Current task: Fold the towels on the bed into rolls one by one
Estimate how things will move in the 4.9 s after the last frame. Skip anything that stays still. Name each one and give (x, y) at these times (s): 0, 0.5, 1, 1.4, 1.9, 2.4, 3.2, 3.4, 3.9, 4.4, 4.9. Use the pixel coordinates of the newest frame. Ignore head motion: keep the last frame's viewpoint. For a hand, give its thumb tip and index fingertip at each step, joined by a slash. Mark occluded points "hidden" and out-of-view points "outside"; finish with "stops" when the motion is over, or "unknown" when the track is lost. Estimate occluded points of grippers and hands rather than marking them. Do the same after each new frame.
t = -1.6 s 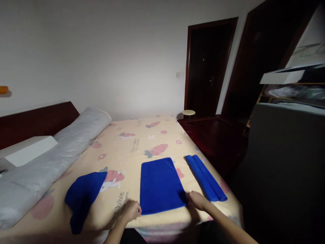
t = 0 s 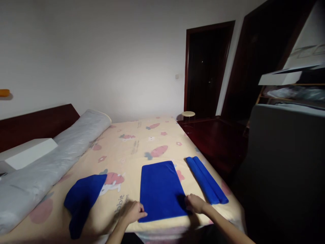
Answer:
left hand: (145, 212)/(144, 213) (159, 204)/(160, 192) (161, 208)/(160, 196) (158, 210)/(156, 198) (150, 213)/(148, 201) (160, 199)/(159, 188) (151, 200)/(148, 190) (145, 201)/(142, 191) (159, 192)/(160, 182) (144, 194)/(145, 185) (158, 190)/(159, 180)
right hand: (189, 206)/(187, 205) (162, 204)/(158, 193) (163, 207)/(159, 196) (167, 207)/(165, 195) (176, 206)/(176, 195) (165, 198)/(162, 188) (174, 198)/(174, 188) (180, 196)/(181, 187) (161, 191)/(158, 183) (176, 189)/(176, 180) (160, 191)/(157, 182)

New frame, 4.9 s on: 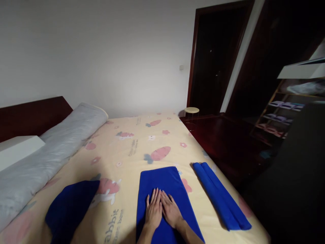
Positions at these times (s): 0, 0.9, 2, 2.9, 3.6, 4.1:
left hand: (158, 203)/(160, 191) (156, 198)/(158, 187) (157, 184)/(157, 175) (148, 180)/(146, 172) (162, 227)/(162, 207) outside/(153, 232)
right hand: (161, 205)/(158, 193) (162, 199)/(160, 188) (160, 186)/(157, 177) (170, 178)/(174, 170) (178, 221)/(169, 207) outside/(187, 235)

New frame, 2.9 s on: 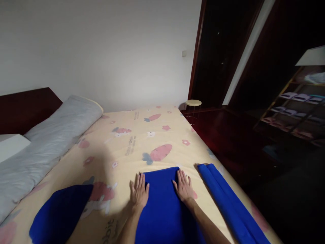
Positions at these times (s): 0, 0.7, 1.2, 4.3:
left hand: (148, 184)/(145, 174) (164, 240)/(163, 216) outside outside
right hand: (173, 180)/(177, 171) (182, 233)/(171, 216) outside (207, 239)/(194, 223)

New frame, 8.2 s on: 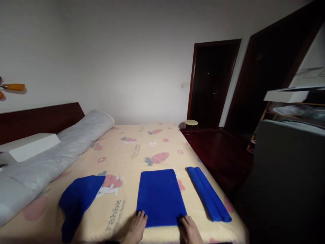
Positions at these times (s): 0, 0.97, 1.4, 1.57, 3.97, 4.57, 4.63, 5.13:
left hand: (138, 227)/(146, 215) (139, 227)/(147, 215) (139, 224)/(146, 214) (138, 224)/(146, 214) (136, 230)/(139, 225) (135, 230)/(135, 227) (135, 230)/(136, 225) (149, 222)/(147, 222)
right hand: (184, 230)/(178, 222) (183, 225)/(179, 221) (183, 224)/(178, 220) (184, 225)/(179, 221) (186, 214)/(188, 219) (187, 216)/(188, 217) (187, 216)/(189, 217) (188, 218)/(188, 220)

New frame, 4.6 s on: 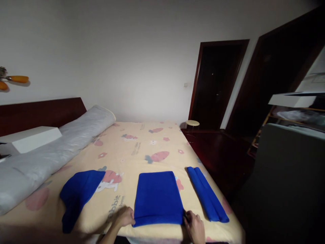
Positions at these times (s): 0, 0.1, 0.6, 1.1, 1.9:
left hand: (133, 225)/(133, 222) (133, 225)/(134, 220) (147, 218)/(145, 218) unknown
right hand: (185, 214)/(186, 216) (185, 214)/(186, 215) (186, 216)/(185, 218) (159, 233)/(156, 215) (174, 221)/(175, 210)

